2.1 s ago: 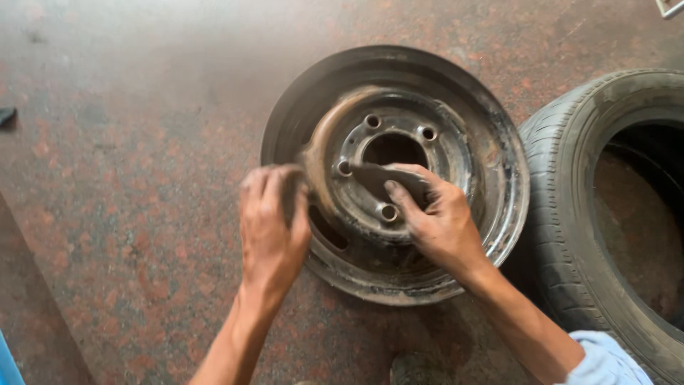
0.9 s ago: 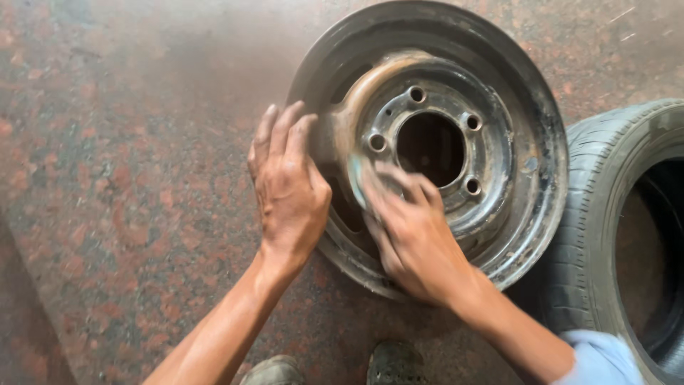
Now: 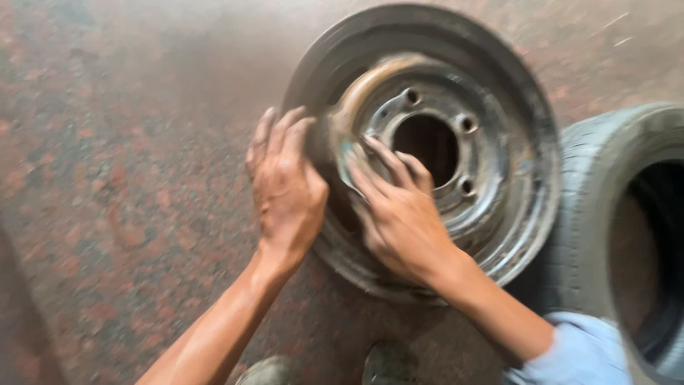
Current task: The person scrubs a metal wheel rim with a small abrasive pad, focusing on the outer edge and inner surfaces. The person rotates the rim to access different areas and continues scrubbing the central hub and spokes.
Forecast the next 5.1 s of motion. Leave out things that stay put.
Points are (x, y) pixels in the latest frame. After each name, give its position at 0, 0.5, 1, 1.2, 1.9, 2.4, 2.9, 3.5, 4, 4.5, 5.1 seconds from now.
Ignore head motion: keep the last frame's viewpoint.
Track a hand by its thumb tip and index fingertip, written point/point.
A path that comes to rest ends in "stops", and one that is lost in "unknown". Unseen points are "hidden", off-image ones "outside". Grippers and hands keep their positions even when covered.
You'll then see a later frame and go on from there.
dark metal wheel rim: (421, 153) (423, 156) (421, 150) (429, 150) (449, 201) (449, 201) (410, 169) (415, 162) (418, 162) (415, 160) (415, 150)
small folded abrasive pad: (348, 167) (359, 185) (363, 206) (312, 177) (393, 212) (429, 248) (390, 198) (311, 169) (314, 196) (302, 153) (298, 148)
left hand: (301, 157)/(310, 118) (298, 159)/(263, 88) (288, 164)/(255, 108) (294, 176)/(253, 119) (379, 212)/(366, 188) (400, 177)/(377, 53) (304, 133)/(271, 76) (274, 136)/(269, 86) (270, 132)/(267, 86) (270, 136)/(266, 90) (259, 113)/(252, 90)
right hand: (363, 212)/(355, 165) (367, 222)/(358, 176) (372, 237)/(357, 188) (344, 236)/(322, 187) (406, 255)/(393, 223) (421, 276)/(417, 253) (378, 212)/(387, 177) (329, 197)/(311, 163) (314, 199)/(299, 170) (333, 179)/(304, 146) (319, 181)/(296, 158)

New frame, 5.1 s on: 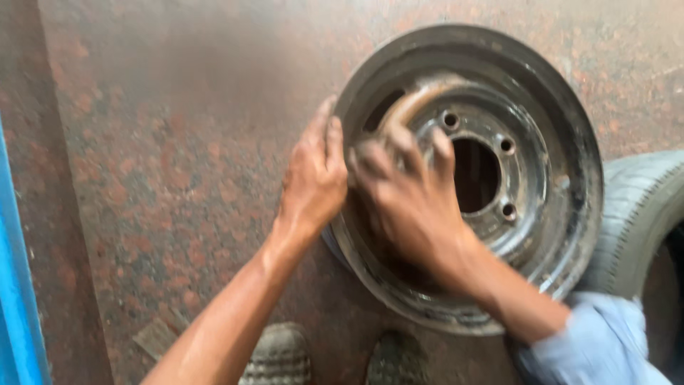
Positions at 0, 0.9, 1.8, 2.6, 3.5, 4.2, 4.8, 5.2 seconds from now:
dark metal wheel rim: (465, 179) (465, 181) (450, 175) (450, 172) (451, 167) (459, 179) (455, 175) (458, 172)
small folded abrasive pad: (361, 158) (359, 199) (392, 186) (383, 181) (370, 141) (374, 161) (375, 136) (385, 113)
left hand: (335, 121)/(328, 96) (331, 126)/(324, 100) (327, 128)/(321, 100) (325, 127)/(320, 100) (324, 129)/(320, 102) (327, 133)/(318, 103) (324, 131)/(318, 102) (324, 125)/(316, 94)
right hand: (374, 192)/(357, 167) (370, 213)/(356, 179) (372, 197)/(396, 146) (361, 178)/(378, 173) (362, 142)/(382, 111) (359, 163)/(379, 140) (361, 136)/(375, 126) (363, 114)/(379, 106)

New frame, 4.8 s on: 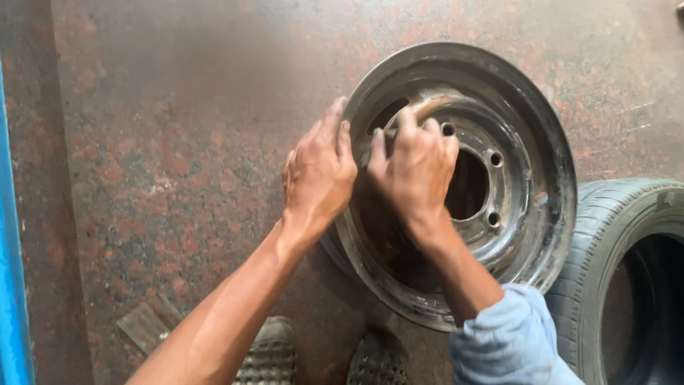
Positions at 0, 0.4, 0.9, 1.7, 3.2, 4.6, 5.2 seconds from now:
small folded abrasive pad: (390, 140) (403, 119) (376, 165) (367, 177) (374, 148) (392, 189) (383, 150)
left hand: (344, 129)/(338, 100) (345, 123)/(338, 92) (342, 122)/(335, 91) (339, 125)/(335, 93) (349, 107)/(348, 87) (347, 99)/(343, 76) (344, 120)/(340, 98)
right hand: (376, 138)/(392, 130) (382, 117)/(398, 112) (392, 193)/(368, 164) (385, 215)/(360, 181) (371, 200)/(364, 153) (387, 217)/(383, 174) (399, 175)/(384, 142)

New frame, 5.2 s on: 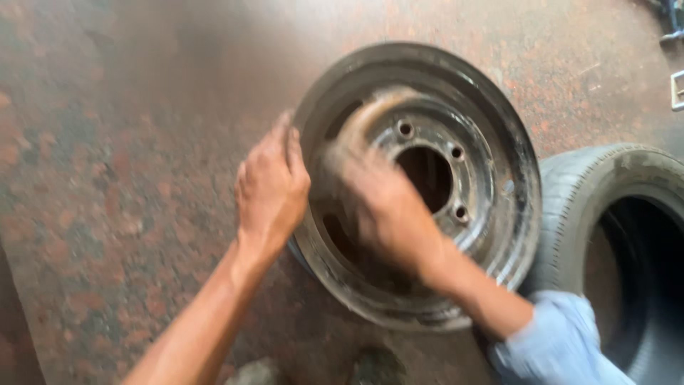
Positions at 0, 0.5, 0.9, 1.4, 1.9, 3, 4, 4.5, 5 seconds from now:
dark metal wheel rim: (415, 185) (415, 192) (412, 190) (407, 199) (408, 201) (413, 203) (412, 202) (419, 202) (418, 197)
small folded abrasive pad: (338, 158) (369, 115) (359, 118) (351, 126) (339, 140) (324, 196) (354, 126) (325, 188) (346, 199)
left hand: (294, 135)/(288, 113) (293, 136)/(287, 113) (294, 137)/(289, 114) (283, 170)/(276, 147) (283, 178)/(272, 150) (286, 182)/(273, 154) (283, 183)/(270, 156) (284, 178)/(270, 148) (289, 173)/(277, 147)
right hand: (358, 180)/(337, 150) (359, 142)/(351, 122) (356, 136)/(351, 122) (351, 150)/(340, 134) (359, 179)/(335, 156) (354, 214)/(327, 198) (365, 165)/(342, 136) (349, 212)/(317, 186) (347, 235)/(346, 193)

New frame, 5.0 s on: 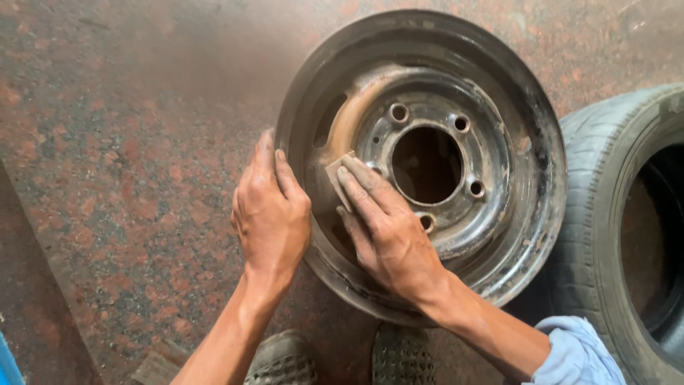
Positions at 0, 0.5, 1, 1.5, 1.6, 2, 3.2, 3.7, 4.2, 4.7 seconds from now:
small folded abrasive pad: (342, 176) (344, 163) (351, 133) (346, 149) (345, 161) (348, 201) (348, 164) (329, 175) (327, 136) (322, 188)
left hand: (280, 155)/(268, 130) (279, 146)/(264, 123) (274, 153)/(261, 129) (274, 152)/(262, 127) (272, 150)/(260, 125) (272, 151)/(259, 126) (270, 156)/(257, 131) (268, 148)/(256, 125) (272, 159)/(261, 135) (269, 160)/(256, 134)
right hand: (347, 214)/(342, 170) (346, 186)/(340, 141) (350, 150)/(351, 106) (347, 178)/(335, 143) (352, 188)/(336, 151) (364, 223)/(341, 188) (356, 189)/(344, 150) (343, 197)/(325, 158) (342, 160)/(325, 142) (327, 201)/(319, 172)

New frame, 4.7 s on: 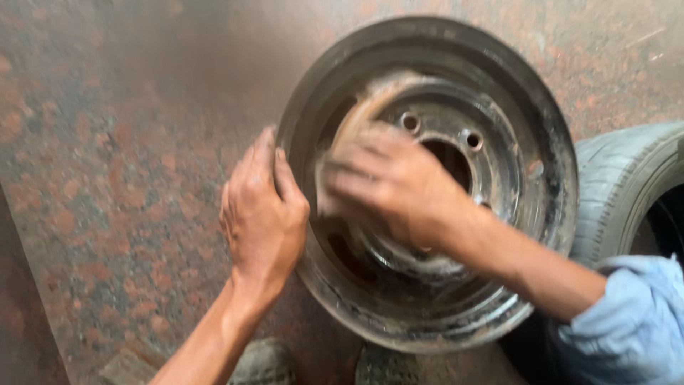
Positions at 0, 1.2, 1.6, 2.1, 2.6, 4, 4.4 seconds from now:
dark metal wheel rim: (427, 184) (429, 186) (415, 179) (419, 197) (433, 194) (431, 150) (436, 153)
small folded abrasive pad: (329, 187) (341, 137) (346, 109) (342, 122) (344, 148) (361, 207) (356, 202)
left hand: (279, 153)/(269, 124) (274, 145)/(263, 119) (275, 157)/(265, 129) (277, 165)/(267, 140) (283, 151)/(272, 123) (299, 88)/(284, 82) (307, 167)/(267, 126)
right hand: (333, 201)/(328, 170) (353, 159)/(352, 146) (348, 131)/(344, 124) (342, 147)/(341, 134) (352, 174)/(341, 158) (369, 243)/(341, 214) (362, 222)/(340, 207)

